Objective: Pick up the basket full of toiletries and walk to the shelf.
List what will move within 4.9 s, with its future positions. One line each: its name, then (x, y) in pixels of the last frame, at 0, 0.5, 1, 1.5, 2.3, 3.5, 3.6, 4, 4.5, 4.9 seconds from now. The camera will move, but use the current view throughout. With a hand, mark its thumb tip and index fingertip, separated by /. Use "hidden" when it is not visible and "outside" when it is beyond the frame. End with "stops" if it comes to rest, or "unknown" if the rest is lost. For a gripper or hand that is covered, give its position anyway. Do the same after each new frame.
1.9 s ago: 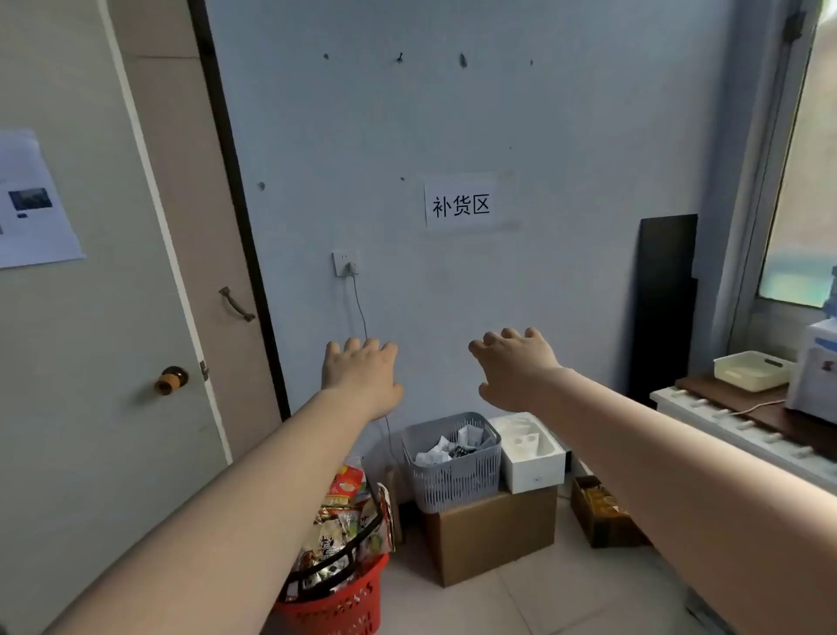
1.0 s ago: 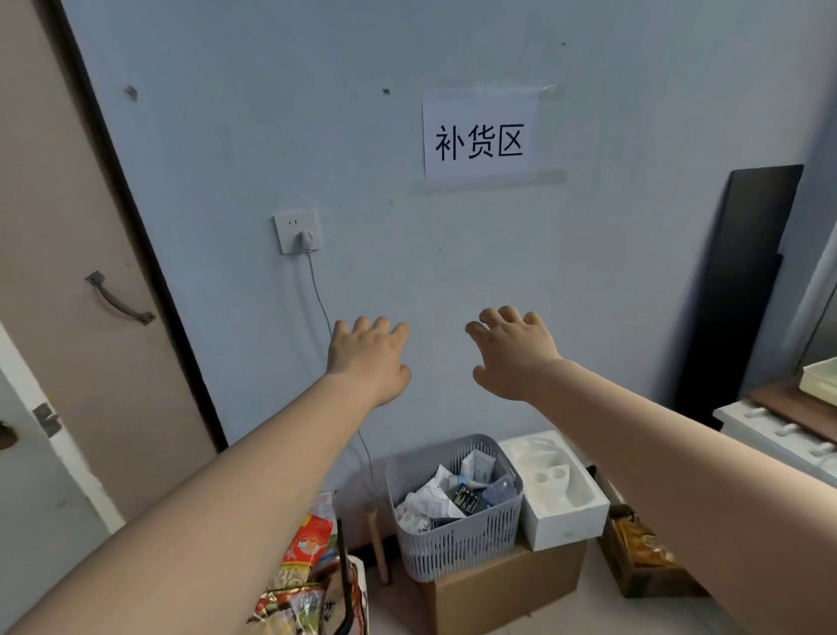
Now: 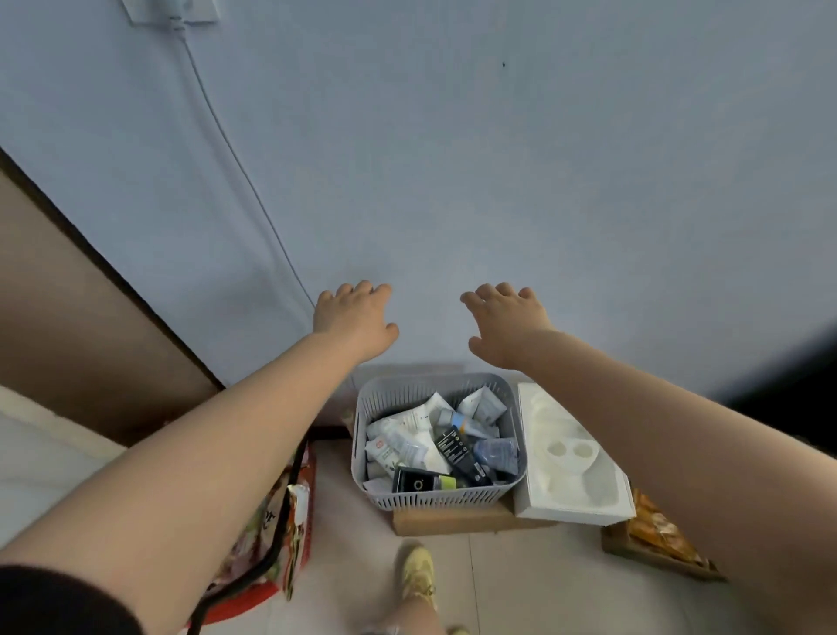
gray slotted plastic basket: (438, 441) (438, 441) (438, 441) (436, 447) (430, 446) outside outside outside hidden hidden
left hand: (393, 317)/(385, 282) (392, 381)/(385, 362) (369, 415)/(357, 433) (358, 415)/(366, 426) (335, 415)/(347, 436) outside outside unknown
right hand: (474, 328)/(467, 295) (475, 392)/(475, 374) (498, 423)/(506, 411) (511, 415)/(509, 429) (504, 396)/(503, 411) (251, 483)/(282, 493) (204, 542)/(234, 553) outside unknown

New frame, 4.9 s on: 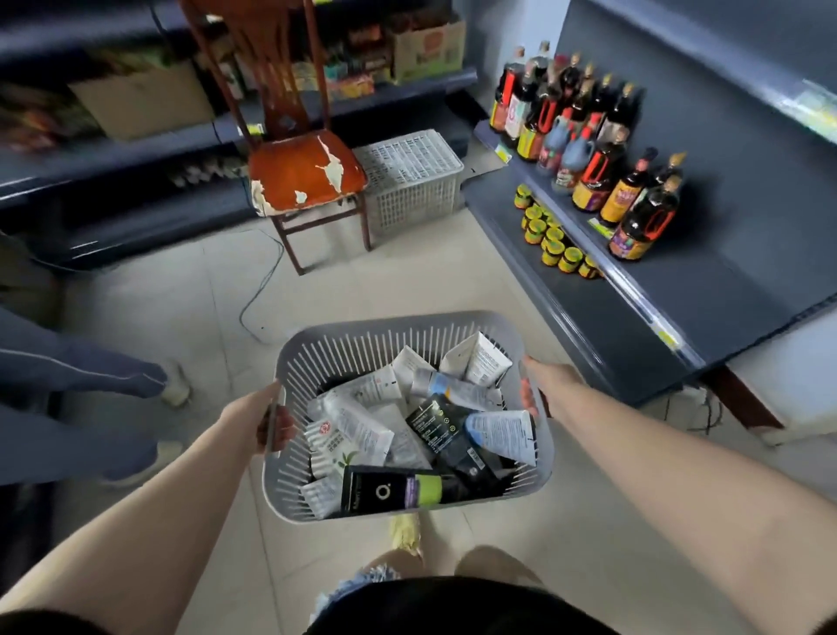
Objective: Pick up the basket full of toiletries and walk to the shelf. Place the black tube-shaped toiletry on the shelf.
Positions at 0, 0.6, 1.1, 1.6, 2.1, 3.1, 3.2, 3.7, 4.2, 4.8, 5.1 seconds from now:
gray slotted plastic basket: (408, 416) (409, 213) (420, 116) (428, 61) (413, 53) (400, 90) stops
black and green tube with purple band: (399, 490) (399, 490) (399, 490) (399, 490) (399, 490) (399, 490) (399, 490) (399, 490) (399, 490) (406, 141) (406, 140)
black and green tube with orange band: (452, 444) (452, 444) (452, 444) (452, 444) (452, 444) (452, 444) (452, 444) (452, 444) (452, 444) (416, 142) (421, 134)
left hand: (282, 381)/(282, 413) (304, 221)/(312, 241) (341, 133)/(345, 146) (358, 88)/(360, 92) (355, 84)/(359, 88) (358, 117)/(362, 124) (359, 121)/(363, 125) (366, 116)/(359, 123) (394, 146)/(387, 147) (395, 138)/(394, 140) (393, 135)/(392, 137)
right hand: (517, 355)/(518, 387) (479, 193)/(483, 207) (478, 117)/(481, 126) (473, 70)/(478, 78) (455, 65)/(460, 67) (436, 101)/(438, 103) (438, 106)/(439, 107) (436, 101)/(443, 103) (421, 136)/(425, 135) (416, 139)/(419, 140) (420, 128)/(420, 131)

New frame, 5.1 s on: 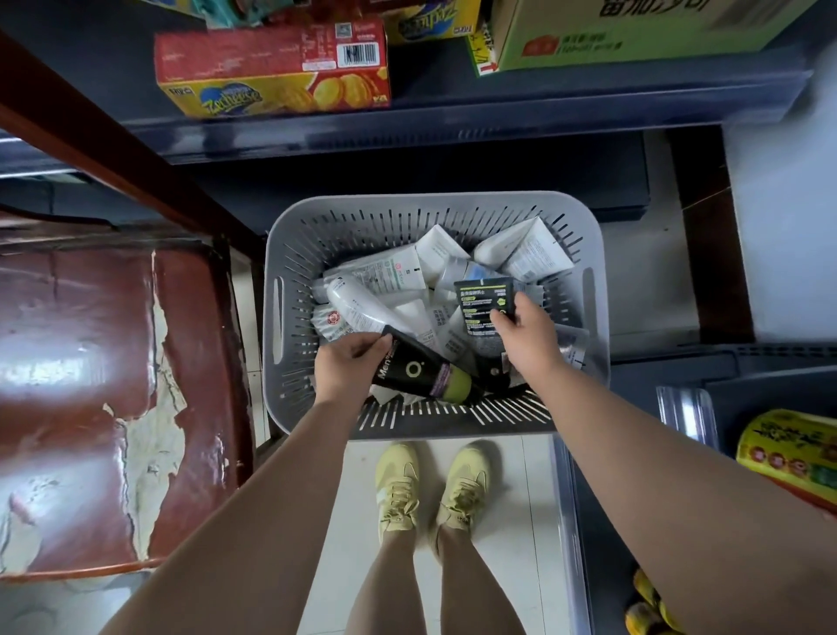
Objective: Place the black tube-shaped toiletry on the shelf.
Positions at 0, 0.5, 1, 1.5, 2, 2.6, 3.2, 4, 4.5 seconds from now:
black and green tube with purple band: (424, 372) (428, 271) (512, 67) hidden hidden hidden hidden hidden hidden
black and green tube with orange band: (488, 327) (564, 257) hidden hidden hidden hidden hidden hidden hidden
left hand: (386, 337)/(384, 336) (386, 163)/(390, 180) unknown
right hand: (492, 309)/(491, 307) (603, 194)/(576, 214) unknown

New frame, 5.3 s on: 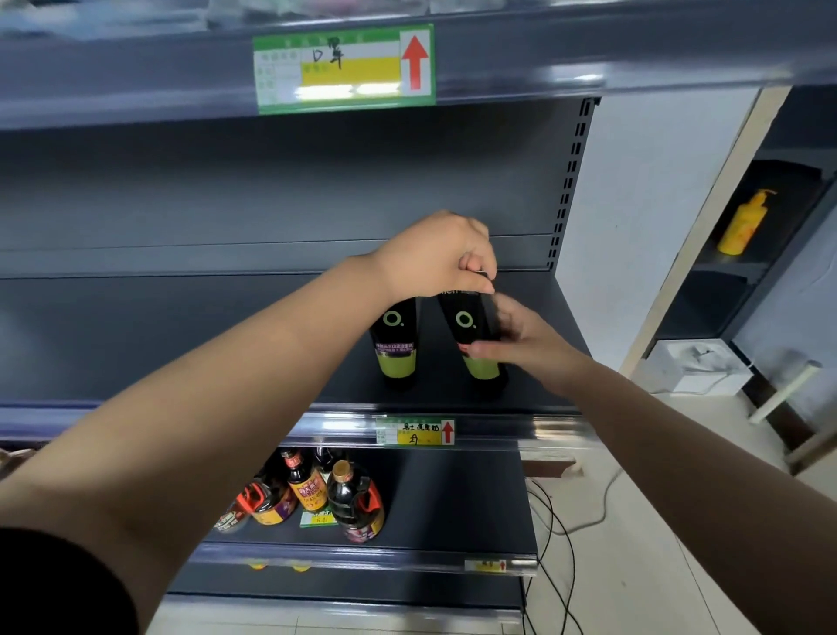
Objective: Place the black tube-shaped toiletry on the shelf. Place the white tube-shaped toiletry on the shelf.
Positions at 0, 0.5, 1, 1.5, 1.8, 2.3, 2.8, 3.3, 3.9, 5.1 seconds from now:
black and green tube with orange band: (473, 333) (489, 327) (487, 329) (490, 333) (488, 333) (488, 333) hidden hidden hidden hidden
left hand: (493, 285)/(491, 278) (394, 295)/(375, 261) (407, 316)/(408, 309) (407, 320)/(410, 313) (349, 291)/(352, 273) outside outside outside outside outside
right hand: (460, 348)/(459, 309) (484, 338)/(478, 310) (484, 341)/(475, 311) (487, 349)/(483, 321) (475, 263)/(502, 217) outside outside outside outside outside

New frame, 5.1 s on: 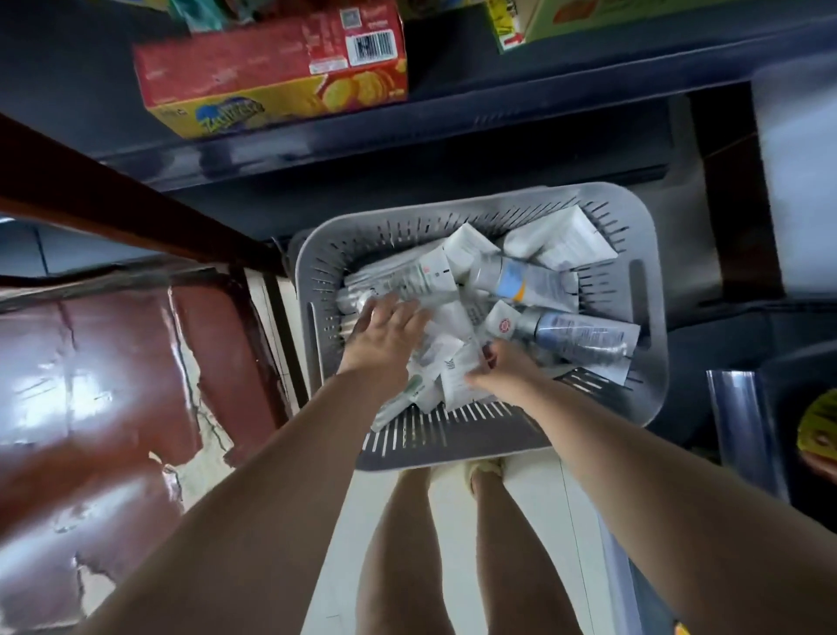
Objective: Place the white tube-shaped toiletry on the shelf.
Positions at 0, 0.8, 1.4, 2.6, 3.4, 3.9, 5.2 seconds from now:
white tube with blue logo: (416, 343) (409, 321) (402, 298) hidden hidden hidden hidden
white tube with blue logo: (459, 360) (429, 293) (496, 249) hidden hidden hidden hidden
left hand: (391, 355)/(425, 295) (390, 315)/(392, 262) (415, 286)/(418, 272) unknown
right hand: (465, 380)/(477, 362) (434, 309)/(437, 259) (475, 264)/(502, 235) unknown

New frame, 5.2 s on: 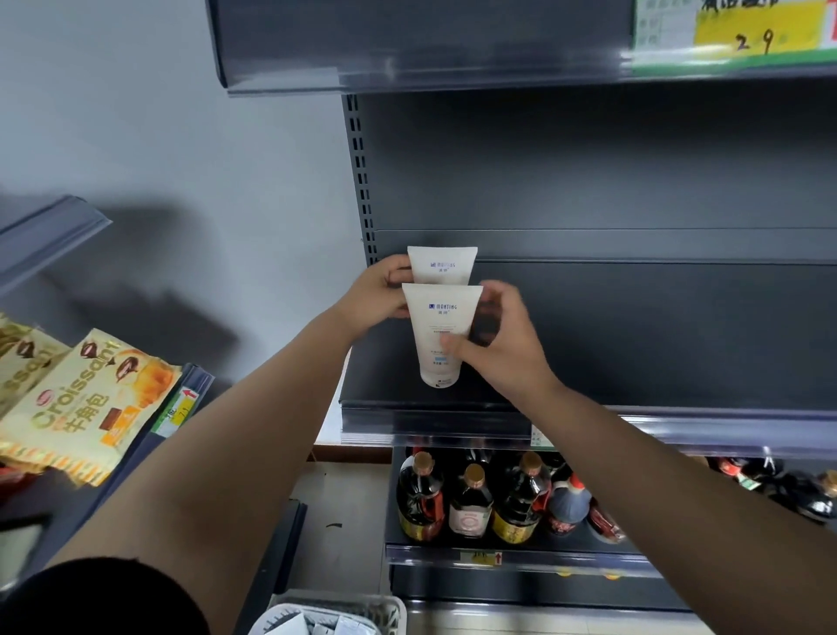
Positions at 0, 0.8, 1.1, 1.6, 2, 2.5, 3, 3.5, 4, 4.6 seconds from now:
white tube with blue logo: (441, 335) (442, 372) (442, 372) (442, 372) (442, 372) (442, 372) (442, 372) (442, 372) (442, 372) hidden
white tube with green leaf and red logo: outside outside outside outside outside outside outside outside outside (437, 459)
white tube with green leaf and red logo: outside outside outside outside outside outside outside outside (190, 614) (511, 410)
left hand: (425, 293)/(431, 268) outside outside outside outside outside outside outside outside (455, 442)/(431, 398)
right hand: (441, 337)/(472, 287) outside/(274, 629) outside outside outside outside outside outside (143, 618)/(134, 617) (501, 389)/(489, 380)

